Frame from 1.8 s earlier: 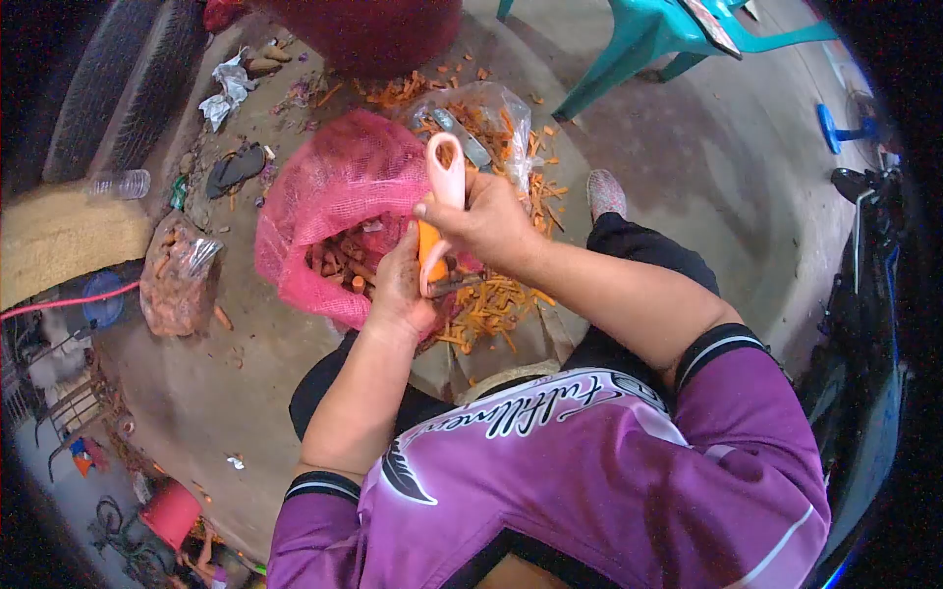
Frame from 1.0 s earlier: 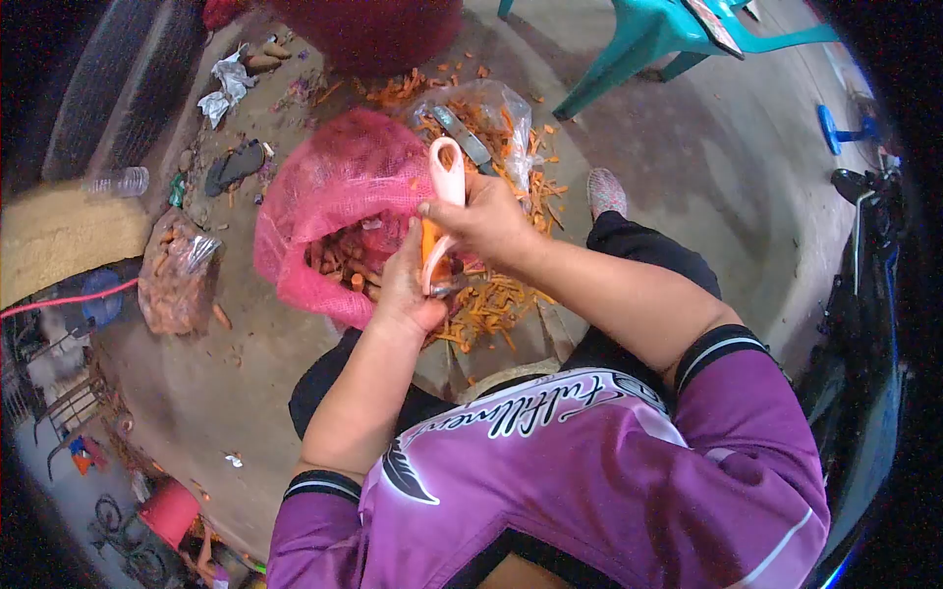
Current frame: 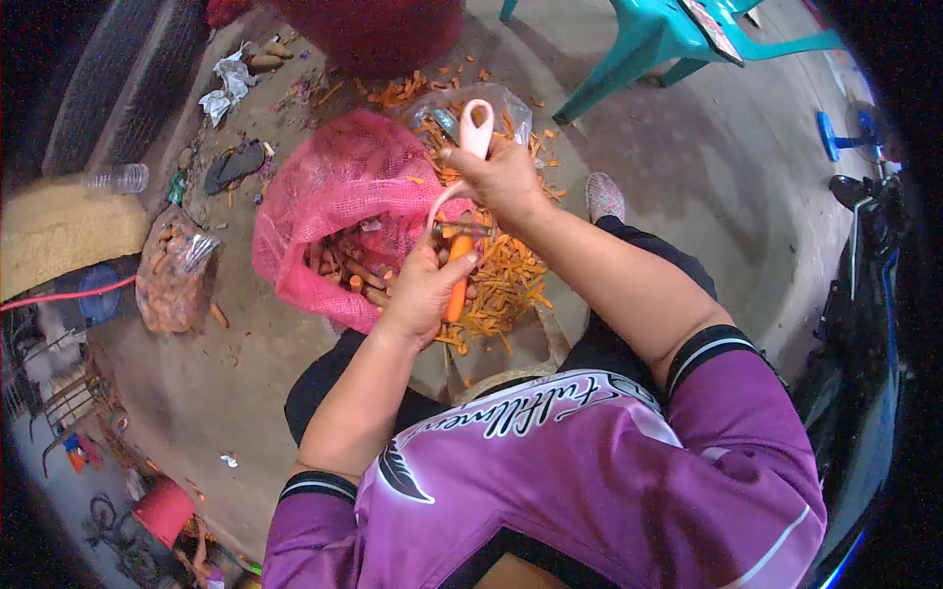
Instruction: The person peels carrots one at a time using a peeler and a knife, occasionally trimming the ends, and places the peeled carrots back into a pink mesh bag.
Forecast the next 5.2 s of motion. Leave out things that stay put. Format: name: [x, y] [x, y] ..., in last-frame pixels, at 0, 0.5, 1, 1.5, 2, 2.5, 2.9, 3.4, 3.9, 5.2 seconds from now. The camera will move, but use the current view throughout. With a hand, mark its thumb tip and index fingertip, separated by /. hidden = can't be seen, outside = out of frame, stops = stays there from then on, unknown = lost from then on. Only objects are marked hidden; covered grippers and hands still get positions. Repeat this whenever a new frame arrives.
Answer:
pink vegetable peeler: [471, 165] [494, 139] [477, 162] [472, 157] [501, 140] [452, 166] [477, 143] [491, 153] [454, 190] [454, 190]
large black-handled knife: [448, 127] [448, 127] [448, 127] [448, 127] [448, 127] [448, 127] [448, 127] [448, 127] [436, 140] [334, 291]
carrot: [458, 274] [454, 246] [447, 246] [450, 245] [438, 229] [445, 233] [441, 232] [393, 246] [373, 242] [444, 313]
left hand: [472, 250]/[463, 238] [465, 258]/[454, 242] [452, 256]/[441, 235] [467, 254]/[460, 232] [451, 241]/[442, 221] [455, 252]/[444, 226] [459, 239]/[451, 227] [404, 254]/[387, 247] [386, 249]/[373, 230] [454, 346]/[461, 303]
right hand: [454, 143]/[463, 147] [471, 127]/[480, 129] [455, 145]/[465, 148] [451, 135]/[459, 144] [474, 136]/[491, 135] [436, 176]/[456, 167] [463, 123]/[470, 131] [468, 154]/[485, 159] [492, 187]/[494, 171] [453, 344]/[446, 298]

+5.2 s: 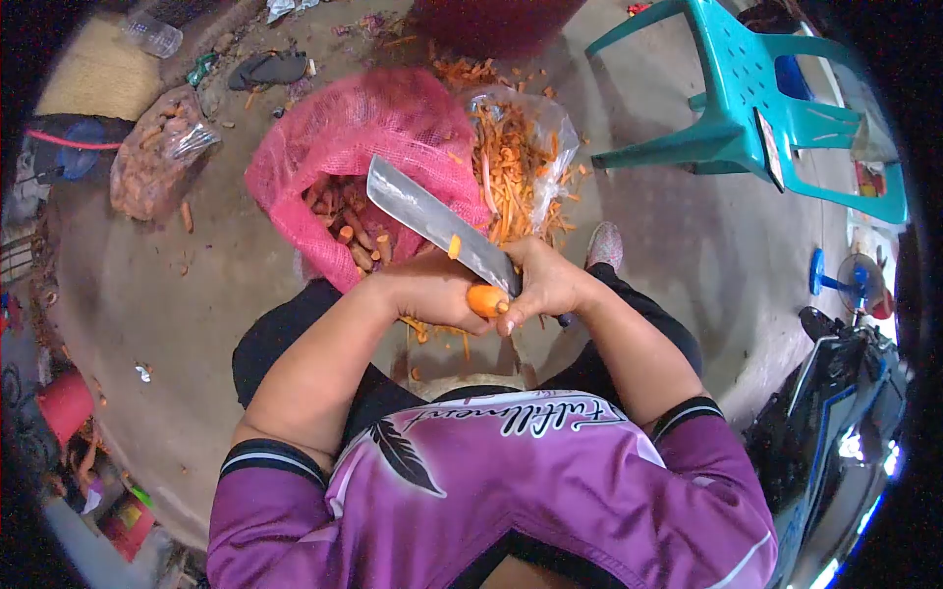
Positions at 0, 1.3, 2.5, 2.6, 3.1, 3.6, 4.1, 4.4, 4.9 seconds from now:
pink vegetable peeler: [489, 188] [489, 188] [503, 165] [508, 162] [552, 191] [565, 186] [559, 137] [540, 167] [553, 164]
large black-handled knife: [454, 236] [536, 172] [521, 153] stops
carrot: hidden hidden hidden hidden [438, 228] [493, 220] [494, 222] [486, 215] [493, 221]
right hand: [497, 335]/[488, 286] [532, 185]/[534, 218] [496, 175]/[511, 175] [498, 172]/[514, 173] [542, 188]/[535, 185] [546, 170]/[539, 188] [543, 128]/[541, 141] [517, 160]/[518, 176] [531, 159]/[534, 170]

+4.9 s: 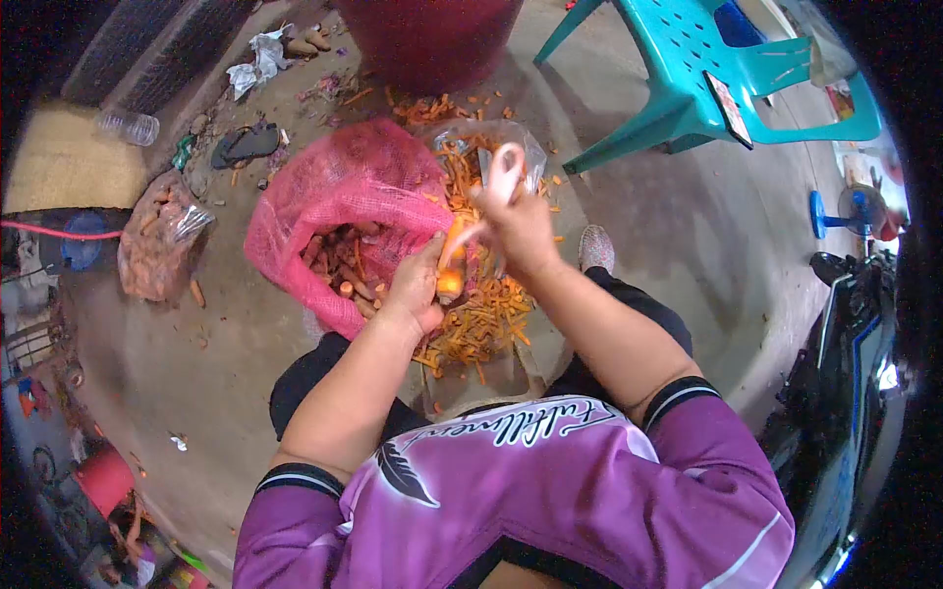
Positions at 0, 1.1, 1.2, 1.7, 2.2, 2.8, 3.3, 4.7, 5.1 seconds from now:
pink vegetable peeler: [495, 194] [493, 205] [542, 171] [539, 177] [500, 206] [487, 221] [488, 219] [520, 192] [540, 180]
carrot: [454, 259] [465, 278] [478, 275] [477, 279] [472, 281] [463, 279] [464, 281] [466, 276] [472, 281]
left hand: [443, 233]/[465, 242] [457, 238]/[482, 245] [471, 248]/[497, 260] [468, 249]/[489, 262] [468, 245]/[485, 250] [453, 248]/[473, 262] [450, 241]/[473, 256] [459, 245]/[479, 254] [464, 248]/[485, 261]
right hand: [475, 194]/[483, 203] [478, 197]/[485, 205] [521, 163]/[526, 174] [526, 163]/[527, 172] [483, 198]/[491, 204] [470, 215]/[477, 222] [470, 214]/[477, 224] [506, 180]/[507, 193] [525, 168]/[526, 182]

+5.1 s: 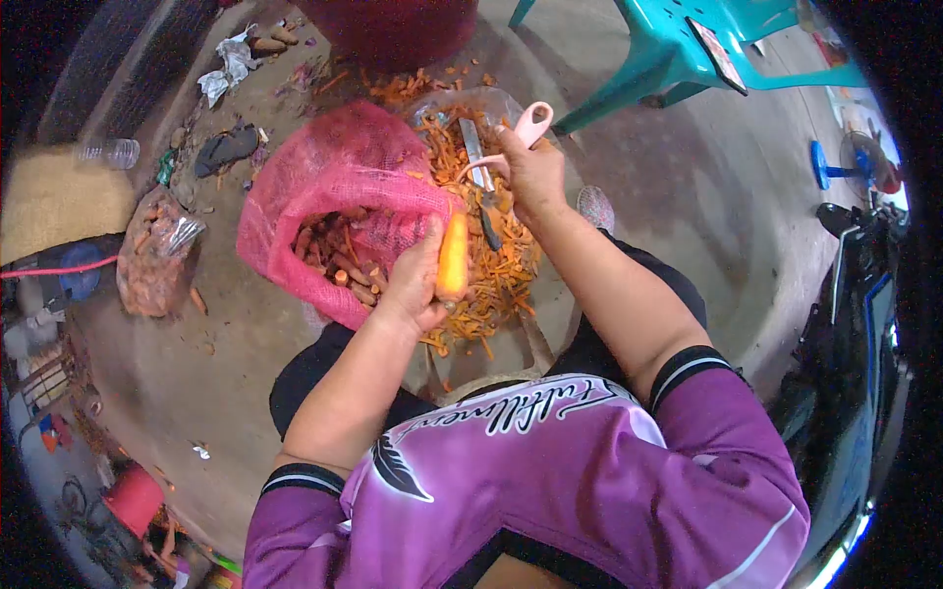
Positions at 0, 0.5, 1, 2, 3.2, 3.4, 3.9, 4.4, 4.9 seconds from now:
pink vegetable peeler: [516, 141] [513, 142] [505, 146] [480, 161] [439, 168] stops
large black-handled knife: [479, 169] [479, 169] [479, 169] [479, 169] [469, 140] [441, 160] [405, 225] [406, 272] [407, 245]
carrot: [452, 258] [454, 261] [450, 263] [450, 243] [354, 238] [398, 256] [446, 290] [453, 303] [453, 290]
left hand: [439, 223]/[465, 234] [438, 224]/[467, 243] [441, 226]/[469, 240] [459, 251]/[453, 228] [372, 257]/[370, 220] [424, 275]/[410, 252] [458, 315]/[458, 273] [468, 321]/[477, 289] [465, 321]/[467, 277]
right hand: [496, 131]/[501, 145] [492, 130]/[492, 146] [490, 129]/[487, 143] [469, 142]/[474, 153] [469, 147]/[471, 158] [464, 196]/[468, 198] [460, 325]/[468, 258] [466, 339]/[476, 279] [463, 324]/[474, 259]

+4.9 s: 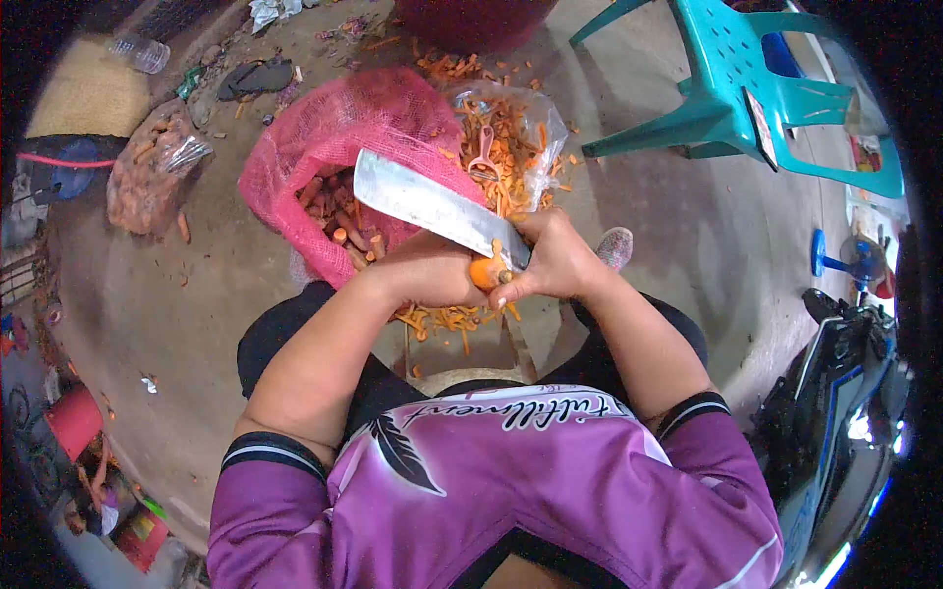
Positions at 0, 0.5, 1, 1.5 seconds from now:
large black-handled knife: [449, 215] [433, 256] [435, 240] [491, 158]
carrot: [488, 272] [484, 301] [478, 284] [469, 235]
left hand: [494, 306]/[504, 263] [477, 322]/[504, 290] [476, 321]/[496, 290] [497, 277]/[486, 260]
right hand: [492, 308]/[510, 247] [494, 331]/[502, 265] [486, 307]/[511, 251] [493, 230]/[509, 230]

